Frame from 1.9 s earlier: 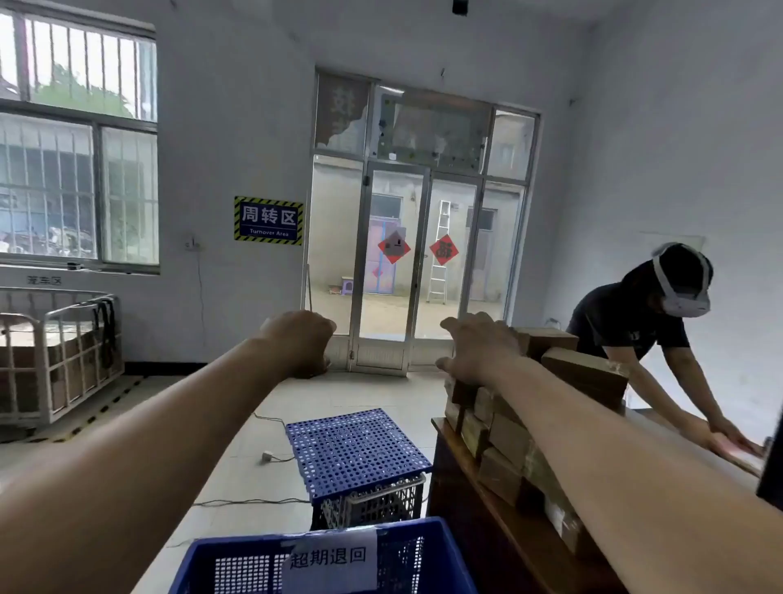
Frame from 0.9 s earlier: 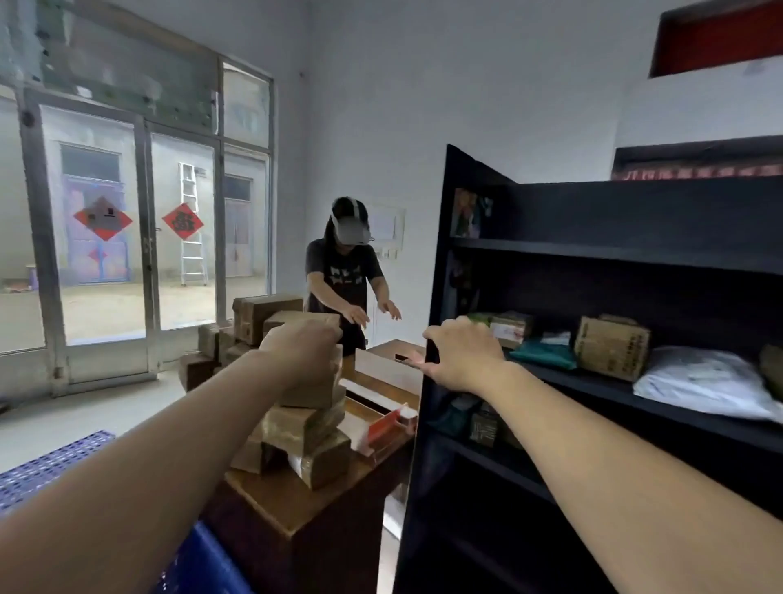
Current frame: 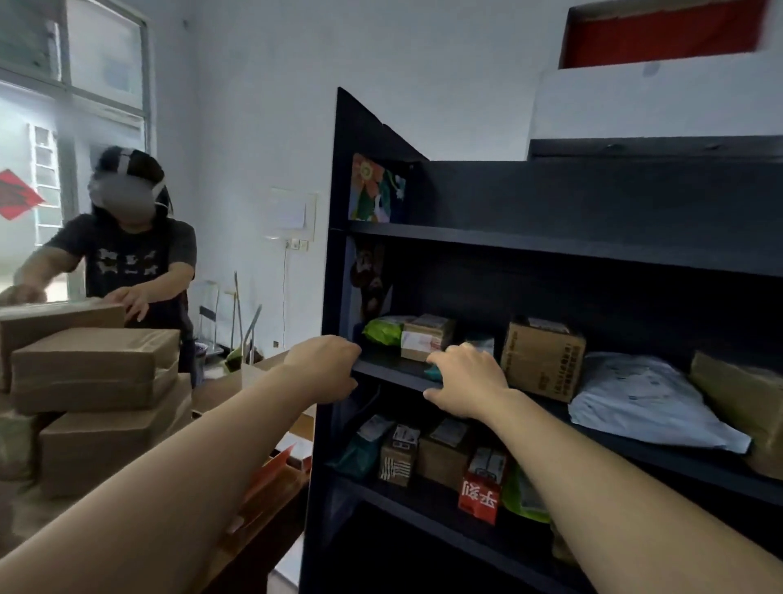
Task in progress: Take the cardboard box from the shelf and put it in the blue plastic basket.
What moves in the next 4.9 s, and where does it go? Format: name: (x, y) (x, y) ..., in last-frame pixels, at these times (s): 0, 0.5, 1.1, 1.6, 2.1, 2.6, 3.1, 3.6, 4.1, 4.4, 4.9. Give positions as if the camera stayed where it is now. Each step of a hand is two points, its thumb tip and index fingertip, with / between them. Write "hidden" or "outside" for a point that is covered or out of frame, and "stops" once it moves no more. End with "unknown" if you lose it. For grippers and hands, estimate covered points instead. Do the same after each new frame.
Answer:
lime green mailer bag: (385, 329) (385, 329) (396, 322) (391, 327) (407, 291) (395, 326) (389, 323) stops
small cardboard box with blue-edged sticker: (426, 337) (426, 337) (426, 337) (426, 337) (426, 337) (433, 338) (435, 327) (433, 308) (397, 353) (307, 408) outside
left hand: (358, 376)/(354, 354) (363, 349)/(363, 343) (387, 327)/(383, 320) (393, 327)/(381, 325) (392, 313)/(389, 311) (387, 321)/(384, 311) (420, 323)/(422, 324) (413, 317)/(416, 308) (385, 377)/(379, 361) (297, 448)/(273, 425) outside
right hand: (420, 389)/(428, 357) (404, 353)/(413, 337) (395, 330)/(400, 327) (400, 325)/(399, 322) (425, 315)/(423, 306) (443, 324)/(452, 313) (436, 333)/(443, 320) (434, 333)/(452, 305) (417, 388)/(420, 343) (340, 438)/(335, 388) outside

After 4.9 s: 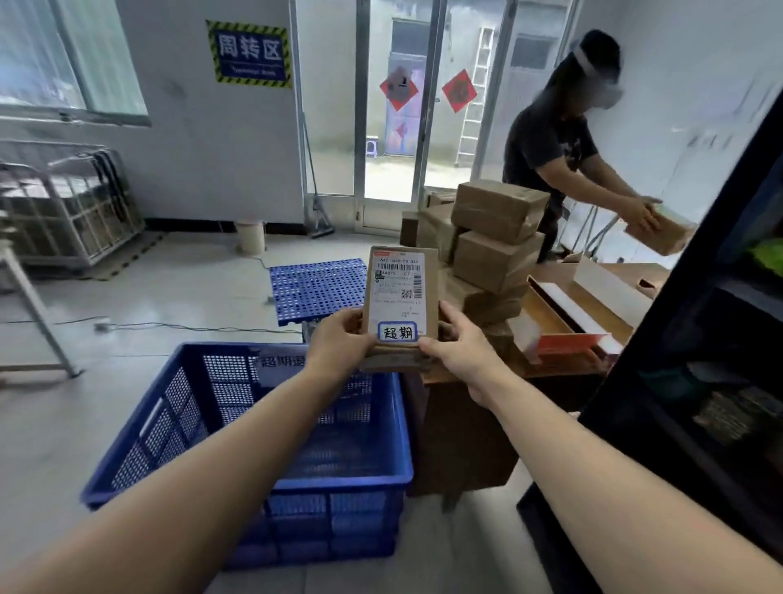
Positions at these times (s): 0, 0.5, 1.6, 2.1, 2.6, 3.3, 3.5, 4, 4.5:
small cardboard box with blue-edged sticker: (400, 304) (329, 324) (344, 370) (355, 409) (364, 430) (367, 427) (361, 418) stops
left hand: (379, 335)/(376, 317) (316, 348)/(312, 335) (334, 382)/(331, 378) (345, 423)/(347, 416) (358, 444)/(359, 440) (355, 445)/(360, 436) (342, 435)/(344, 427) (317, 407)/(321, 405) (303, 367)/(305, 364)
right hand: (420, 339)/(439, 295) (344, 348)/(354, 333) (354, 385)/(360, 381) (362, 425)/(368, 420) (372, 446)/(372, 441) (371, 445)/(377, 441) (361, 436)/(368, 427) (342, 409)/(348, 400) (333, 372)/(341, 362)

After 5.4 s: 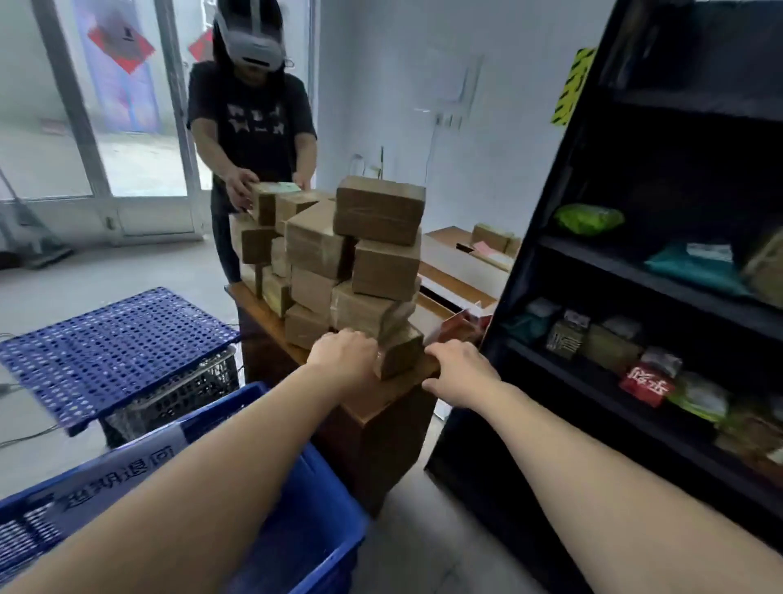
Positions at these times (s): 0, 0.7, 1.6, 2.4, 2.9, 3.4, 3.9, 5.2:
teal mailer bag: (700, 266) (700, 266) (710, 253) (702, 222) (711, 260) (679, 264) stops
printed cardboard box with red-edged sticker: hidden outside outside outside outside outside outside (524, 269)
left hand: (374, 362)/(372, 352) (646, 320)/(639, 304) (692, 256)/(672, 251) (666, 236)/(671, 224) (740, 223)/(713, 222) (774, 225)/(760, 231) (774, 223)/outside (501, 314)/(471, 291)
right hand: (419, 378)/(425, 345) (708, 343)/(712, 313) (718, 267)/(732, 273) (700, 270)/(707, 261) outside outside outside (571, 295)/(542, 272)

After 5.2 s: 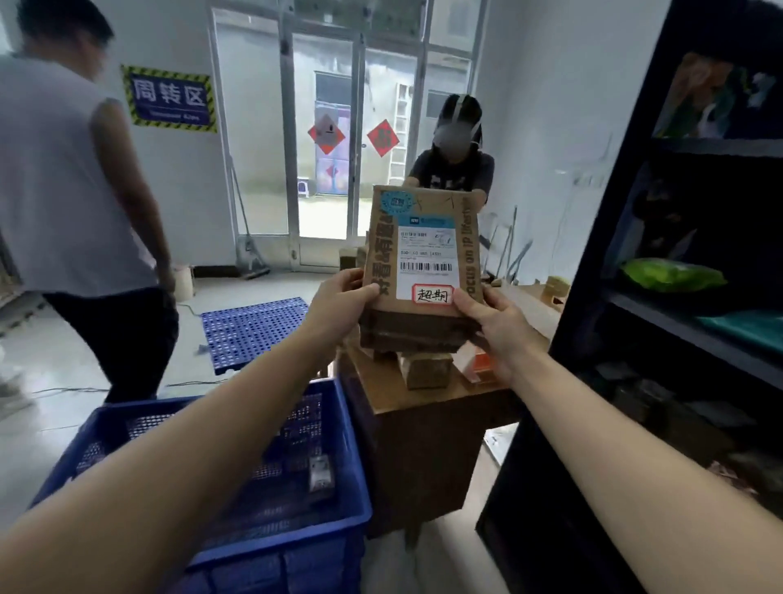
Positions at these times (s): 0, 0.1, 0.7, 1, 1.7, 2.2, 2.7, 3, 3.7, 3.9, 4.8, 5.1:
printed cardboard box with red-edged sticker: (422, 267) (373, 271) (262, 336) (261, 359) (269, 413) (279, 462) (288, 488) (293, 485) (299, 491) stops
left hand: (377, 287)/(377, 275) (327, 292)/(332, 281) (217, 350)/(222, 344) (226, 372)/(227, 367) (243, 416)/(244, 414) (255, 469)/(262, 458) (268, 497)/(268, 490) (274, 503)/(273, 490) (254, 488)/(251, 485) (249, 468)/(247, 461) (240, 395)/(247, 388) (294, 376)/(304, 364)
right hand: (452, 290)/(459, 279) (402, 291)/(411, 281) (276, 342)/(294, 337) (273, 361)/(283, 358) (282, 399)/(283, 397) (293, 456)/(297, 453) (299, 489)/(302, 486) (303, 492)/(302, 489) (291, 476)/(297, 468) (281, 453)/(285, 445) (275, 396)/(291, 379) (328, 382)/(348, 363)

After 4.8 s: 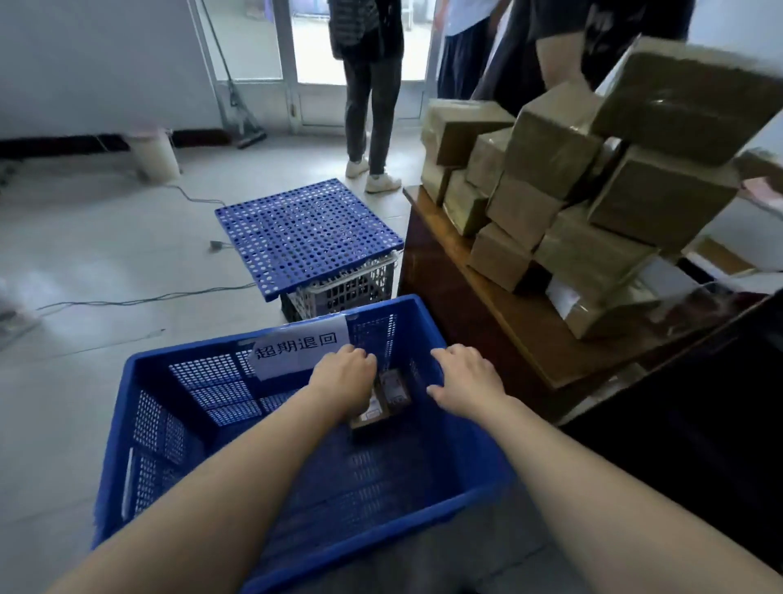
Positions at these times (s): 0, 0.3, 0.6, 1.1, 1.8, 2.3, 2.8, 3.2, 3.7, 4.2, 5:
left hand: (365, 380)/(368, 364) (479, 369)/(482, 343) (674, 410)/(676, 372) outside outside outside outside outside outside unknown
right hand: (426, 384)/(433, 348) (555, 388)/(567, 344) (782, 459)/outside outside unknown

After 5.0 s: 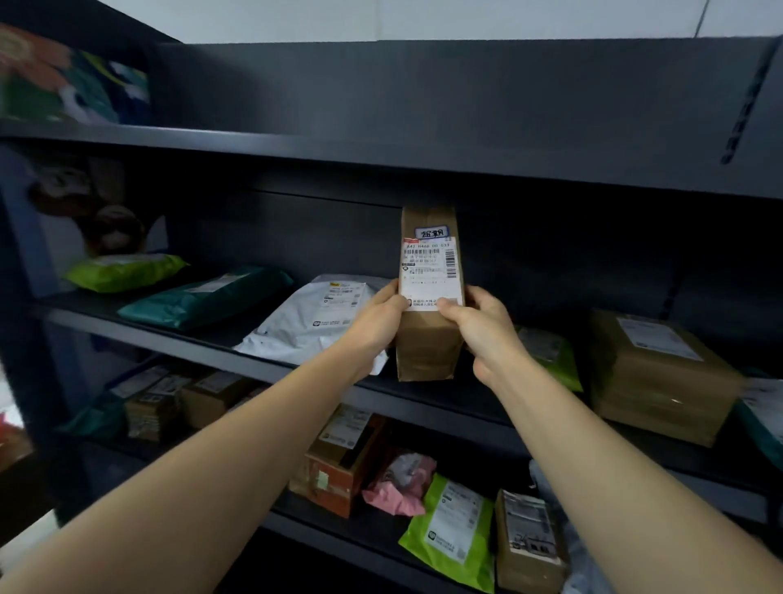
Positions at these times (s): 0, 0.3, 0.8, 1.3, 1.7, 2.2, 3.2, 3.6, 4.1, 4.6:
long narrow cardboard box: (429, 291) (378, 284) (111, 304) outside hidden hidden hidden outside outside outside
left hand: (407, 297)/(419, 279) (353, 288)/(367, 270) (39, 332)/(60, 297) unknown
right hand: (438, 300)/(444, 284) (388, 291)/(395, 271) (106, 330)/(122, 300) outside unknown

